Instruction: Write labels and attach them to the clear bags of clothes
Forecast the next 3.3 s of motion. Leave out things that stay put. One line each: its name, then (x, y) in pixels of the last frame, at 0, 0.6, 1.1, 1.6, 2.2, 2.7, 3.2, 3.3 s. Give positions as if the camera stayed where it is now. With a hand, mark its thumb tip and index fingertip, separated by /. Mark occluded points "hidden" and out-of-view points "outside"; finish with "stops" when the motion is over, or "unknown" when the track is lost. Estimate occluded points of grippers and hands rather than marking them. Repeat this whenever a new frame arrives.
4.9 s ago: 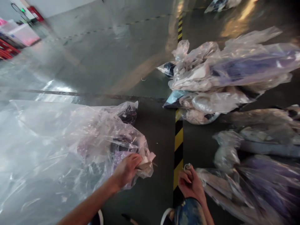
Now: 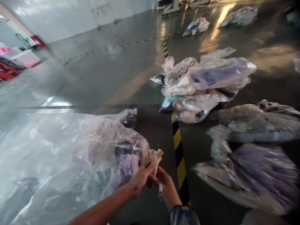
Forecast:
bunch of beige paper labels: (153, 162) (154, 163) (160, 163) (169, 160) (154, 163) (157, 162) (152, 157) (159, 159)
clear ballpoint pen: (160, 190) (165, 186) (176, 186) (180, 186) (172, 187) (177, 190) (184, 194) (183, 195)
left hand: (155, 162)/(159, 160) (157, 163)/(152, 153) (160, 171)/(159, 175) (155, 167)/(150, 170) (151, 176)/(153, 182) (162, 176)/(164, 171) (157, 163)/(156, 166) (160, 168)/(156, 168)
right hand: (147, 178)/(148, 170) (152, 175)/(148, 174) (157, 173)/(154, 174) (165, 172)/(163, 167) (158, 177)/(155, 177) unknown

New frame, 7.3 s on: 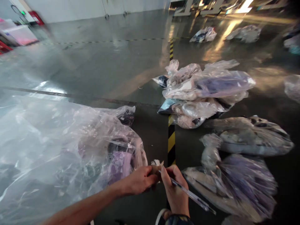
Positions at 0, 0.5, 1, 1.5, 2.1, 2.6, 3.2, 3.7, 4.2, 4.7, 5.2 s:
bunch of beige paper labels: (156, 169) (155, 169) (155, 162) (157, 167) (159, 170) (158, 170) (158, 170) (158, 170) (155, 168) (153, 180) (142, 201)
clear ballpoint pen: (188, 193) (186, 191) (172, 180) (167, 179) (193, 191) (188, 188) (189, 187) (187, 186) (173, 189) (177, 188) (160, 198)
left hand: (160, 178)/(159, 184) (161, 178)/(160, 182) (159, 169)/(157, 169) (169, 182)/(164, 165) (162, 176)/(162, 183) (162, 178)/(160, 184) (161, 179)/(160, 183) (161, 181)/(161, 183) (157, 179)/(158, 174) (121, 175)/(124, 173) (104, 183)/(114, 173)
right hand: (162, 168)/(164, 177) (161, 169)/(164, 179) (168, 168)/(171, 176) (168, 174)/(166, 177) (167, 169)/(169, 179) (164, 167)/(167, 178) (163, 169)/(167, 180) (164, 167)/(167, 178) (159, 170)/(159, 161) (162, 168)/(158, 165) (139, 185)/(139, 190)

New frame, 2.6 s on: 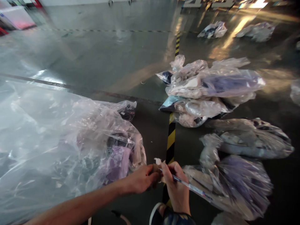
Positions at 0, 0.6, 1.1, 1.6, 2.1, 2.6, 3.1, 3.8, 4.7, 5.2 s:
bunch of beige paper labels: (158, 167) (158, 166) (158, 166) (154, 164) (151, 176) (139, 195) (129, 210) (120, 194) (147, 174) (151, 173)
clear ballpoint pen: (188, 186) (189, 185) (187, 184) (172, 185) (176, 185) (157, 193) (128, 210) (120, 189) (176, 198) (181, 200)
left hand: (162, 175)/(159, 181) (160, 176)/(159, 179) (161, 177)/(160, 179) (156, 176)/(157, 170) (119, 170)/(123, 167) (102, 175)/(112, 167) (99, 162)/(112, 158) (102, 156)/(113, 157) (147, 183)/(150, 183) (150, 182)/(149, 186)
right hand: (164, 164)/(167, 175) (163, 165)/(166, 177) (164, 164)/(166, 174) (159, 166)/(159, 158) (161, 165)/(157, 162) (138, 180)/(137, 184) (125, 191)/(109, 184) (120, 178)/(109, 169) (157, 166)/(162, 166) (154, 177)/(159, 188)

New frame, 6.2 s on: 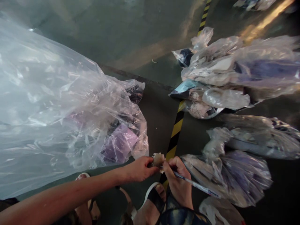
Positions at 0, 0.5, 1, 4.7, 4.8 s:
clear ballpoint pen: (192, 182) (191, 182) (194, 182) outside outside
knotted clear bag of purple clothes: (232, 175) (232, 175) (232, 175) (262, 173) (258, 171)
left hand: (161, 170)/(157, 173) (161, 171)/(158, 174) (163, 170)/(159, 173) (210, 179)/(234, 184) (212, 175)/(225, 180)
right hand: (165, 161)/(170, 173) (166, 161)/(170, 173) (170, 160)/(173, 171) outside outside/(283, 211)

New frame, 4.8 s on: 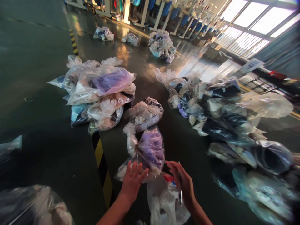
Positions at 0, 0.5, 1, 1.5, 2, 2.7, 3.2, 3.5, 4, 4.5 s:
clear ballpoint pen: (180, 189) (140, 191) (124, 193) (130, 200) (124, 207) (118, 211) (120, 203) (121, 201) (122, 200) (124, 199)
knotted clear bag of purple clothes: (145, 154) (112, 172) (101, 178) (102, 181) (99, 181) (98, 181) (98, 181) (98, 182) (99, 181) (100, 180)
left hand: (141, 175)/(148, 170) (84, 175)/(88, 178) (101, 193)/(101, 176) (94, 195)/(100, 179) (103, 202)/(100, 179) (99, 205)/(104, 191) (98, 206)/(104, 191) (96, 207)/(104, 193) stops
right hand: (173, 170)/(169, 164) (130, 175)/(126, 171) (117, 177)/(114, 176) (127, 182)/(121, 181) (116, 195)/(112, 192) (111, 194)/(106, 191) (114, 185)/(110, 179) (117, 185)/(111, 182) (122, 185)/(111, 187) (124, 185)/(112, 186)

